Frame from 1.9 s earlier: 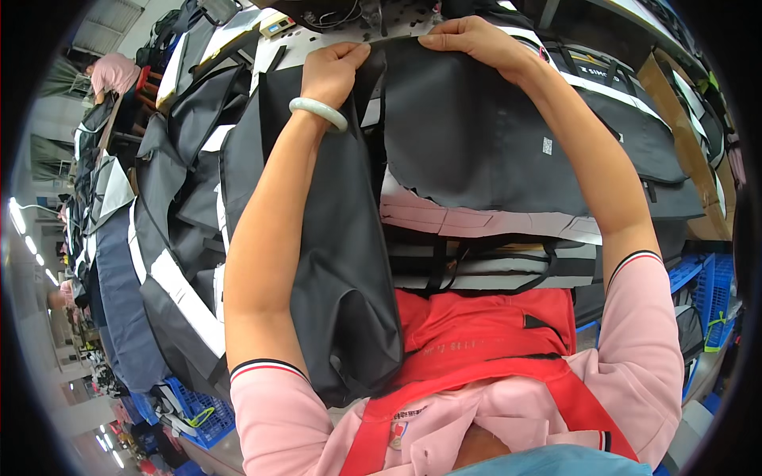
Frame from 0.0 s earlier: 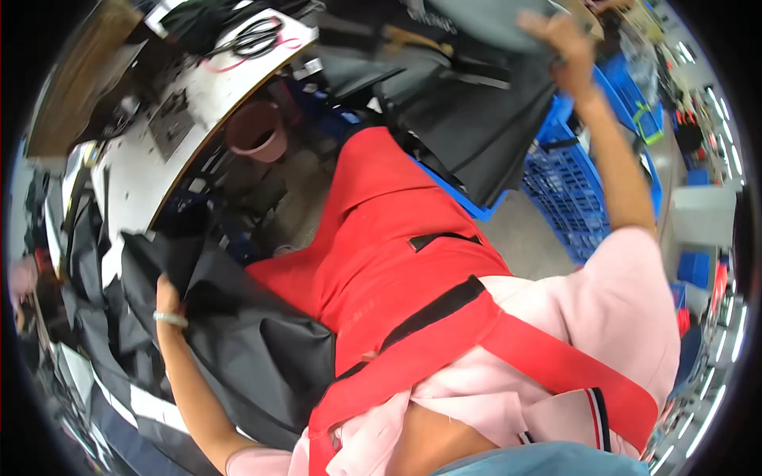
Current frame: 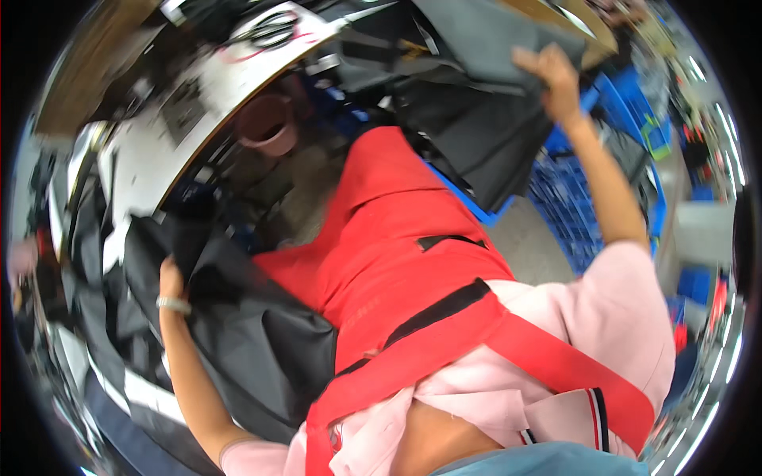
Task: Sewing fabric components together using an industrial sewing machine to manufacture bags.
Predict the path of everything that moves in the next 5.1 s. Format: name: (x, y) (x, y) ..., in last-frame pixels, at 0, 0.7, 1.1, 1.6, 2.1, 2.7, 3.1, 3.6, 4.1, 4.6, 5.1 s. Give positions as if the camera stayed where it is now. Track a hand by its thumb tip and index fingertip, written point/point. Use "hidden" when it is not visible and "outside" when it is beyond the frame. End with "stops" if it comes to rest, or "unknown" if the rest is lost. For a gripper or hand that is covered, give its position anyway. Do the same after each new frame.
black fabric bag panel with white strip: (488, 54) (454, 58) stops
black fabric bag panel with white strip: (244, 327) (254, 280) (245, 289) (216, 265) (219, 241) (223, 242) (267, 261) (283, 280) (261, 299) (241, 229) (225, 147)
left hand: (181, 256)/(186, 243) (154, 190)/(144, 193) (206, 183)/(209, 168) (162, 121)/(160, 115) (164, 97)/(162, 90) (166, 93)/(163, 85) (231, 237)/(210, 210) (283, 346)/(266, 343) (228, 267)/(228, 262) (191, 191)/(202, 189) (168, 105)/(176, 102)
right hand: (549, 82)/(520, 57) (371, 127)/(385, 124) (213, 214)/(178, 181) (168, 157)/(170, 147) (169, 129)/(173, 120) (171, 123)/(176, 117) (261, 148)/(261, 143) (333, 136)/(328, 122) (284, 303)/(290, 286) (213, 191)/(219, 179) (185, 100)/(191, 99)

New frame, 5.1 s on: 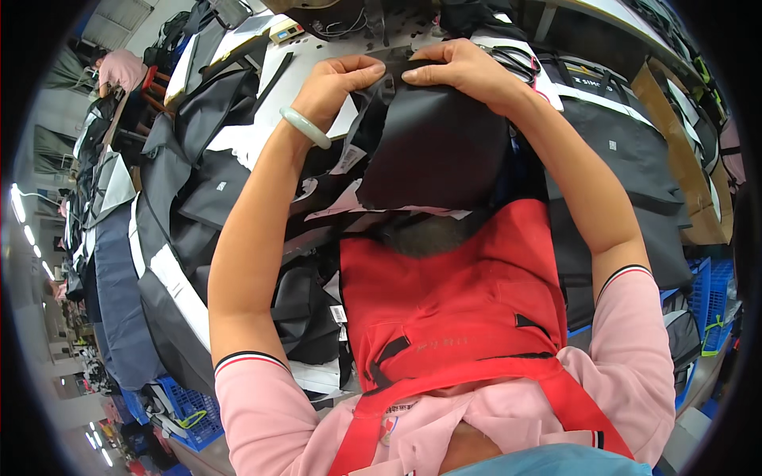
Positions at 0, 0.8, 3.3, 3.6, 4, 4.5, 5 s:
black fabric bag panel with white strip: (417, 149) (416, 126) hidden (674, 151) (614, 203) (610, 214) (600, 208)
left hand: (382, 69)/(388, 70) (369, 47)/(376, 48) (454, 272)/(457, 270) (465, 285)/(468, 281) (435, 284)/(437, 282) (433, 281)/(436, 279) (434, 277)/(436, 274)
right hand: (407, 78)/(406, 79) (395, 48)/(395, 50) unknown

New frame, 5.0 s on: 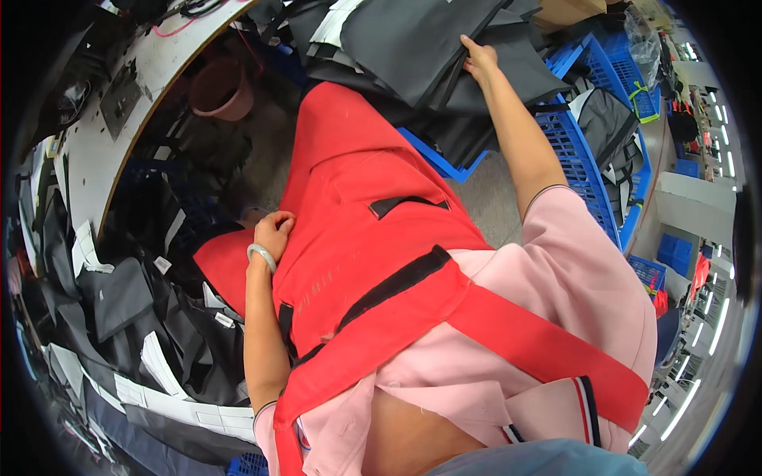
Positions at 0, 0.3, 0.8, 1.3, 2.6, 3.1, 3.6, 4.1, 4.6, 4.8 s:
black fabric bag panel with white strip: (411, 42) (438, 41) (426, 54) (435, 48) (443, 37) stops
black fabric bag panel with white strip: hidden hidden hidden hidden (88, 339) (77, 362) (146, 403) (132, 248) (126, 216) (123, 211)
left hand: (290, 220)/(291, 216) (289, 225)/(291, 221) (297, 218)/(299, 214) (260, 253)/(261, 245) (79, 301)/(78, 292) (78, 391)/(75, 389) (87, 392)/(79, 386) (76, 151)/(75, 146) (95, 114)/(99, 111) (94, 117)/(97, 113)
right hand: (458, 37)/(469, 43) (485, 50)/(490, 54) (472, 45)/(478, 31) (444, 45)/(451, 27) (302, 121)/(299, 124) (259, 147)/(254, 150) (145, 389)/(112, 363) (122, 190)/(139, 183) (96, 98)/(110, 99) (94, 102)/(104, 105)

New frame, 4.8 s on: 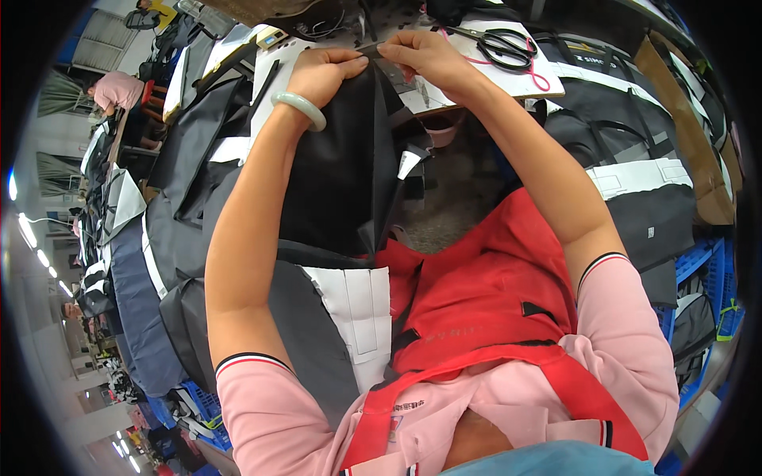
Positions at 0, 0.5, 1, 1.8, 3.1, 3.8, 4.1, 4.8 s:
black fabric bag panel with white strip: (339, 167) (331, 163) (338, 156) (323, 188) (290, 221) (336, 274) (373, 213) (458, 229)
black fabric bag panel with white strip: (327, 333) (327, 333) (327, 333) (331, 336) (366, 390) (405, 383) (391, 358) (388, 336)
left hand: (367, 62)/(365, 59) (355, 52)/(353, 45) (353, 45)/(350, 40) (301, 273)/(290, 254) (429, 345)/(424, 339) (562, 356)/(550, 342) (505, 233)/(511, 226) (407, 219)/(429, 190)
right hand: (379, 51)/(382, 62) (370, 37)/(375, 50) (407, 55)/(415, 33) (492, 167)/(494, 163) (321, 296)/(306, 274) (351, 293)/(372, 288) (422, 221)/(423, 216) (432, 203)/(460, 181)

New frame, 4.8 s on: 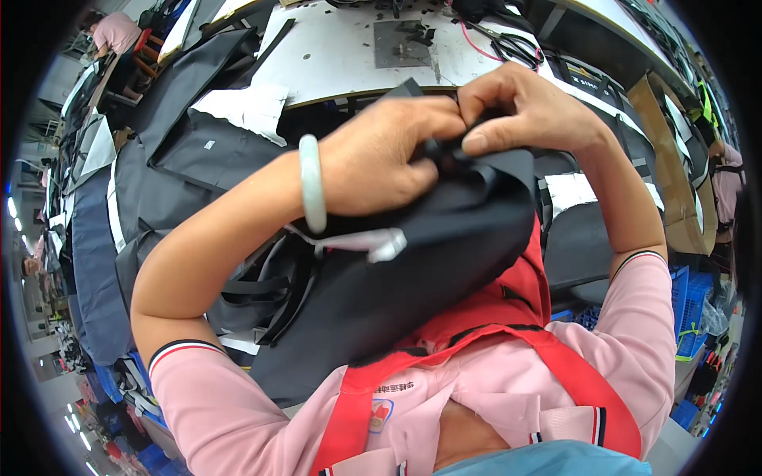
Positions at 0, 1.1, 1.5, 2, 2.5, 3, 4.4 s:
black fabric bag panel with white strip: (476, 178) (412, 92) (407, 89) (410, 98) (539, 147) (605, 180) (565, 230)
black fabric bag panel with white strip: (381, 292) (395, 224) (396, 220) (396, 238) (411, 273) (384, 276) (346, 262)
left hand: (428, 162)/(453, 139) (397, 25)/(398, 31) (388, 18)/(393, 22) (389, 31)/(393, 35) (396, 46)/(403, 31) (374, 191)/(357, 179) (394, 313)/(414, 261)
right hand: (460, 146)/(481, 138) (415, 31)/(417, 34) (413, 23)/(410, 24) (452, 74)/(434, 59) (575, 179)/(573, 172) (702, 207)/(698, 211) (534, 201)/(526, 178)

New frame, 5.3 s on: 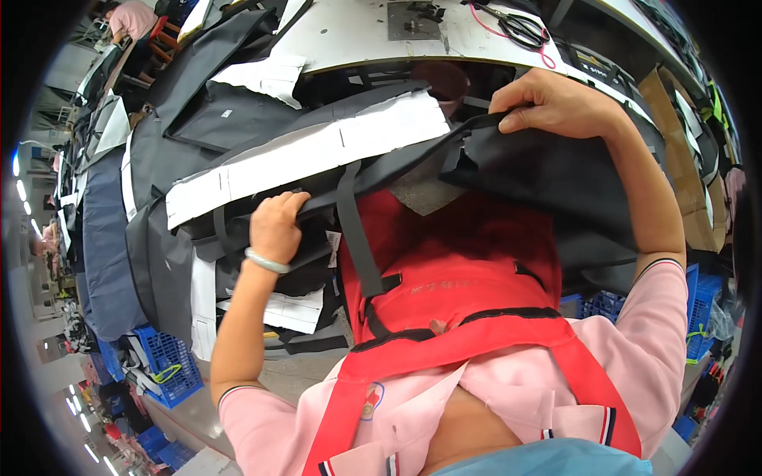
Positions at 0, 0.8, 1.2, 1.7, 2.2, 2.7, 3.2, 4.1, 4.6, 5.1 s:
black fabric bag panel with white strip: (548, 167) (503, 154) (510, 121) (513, 93) (511, 91) (506, 84) (545, 174) (574, 141) (579, 104) (581, 82)
black fabric bag panel with white strip: (310, 161) (320, 192) (340, 111) (367, 71) (377, 68) (376, 68) (356, 157) (315, 166) (325, 165) (312, 163)
left hand: (287, 218)/(304, 194) (398, 108)/(393, 90) (417, 39)/(419, 42) (412, 6)/(415, 6) (411, 2)/(410, 2) outside (447, 151)/(451, 140) (455, 196)/(450, 190) (434, 180)/(428, 179) (443, 180)/(437, 179)
right hand: (508, 129)/(507, 120) (435, 86)/(446, 91) (442, 44)/(447, 45) (434, 12)/(435, 16) (431, 6)/(430, 9) outside (539, 203)/(549, 180) (548, 173)/(543, 159) unknown

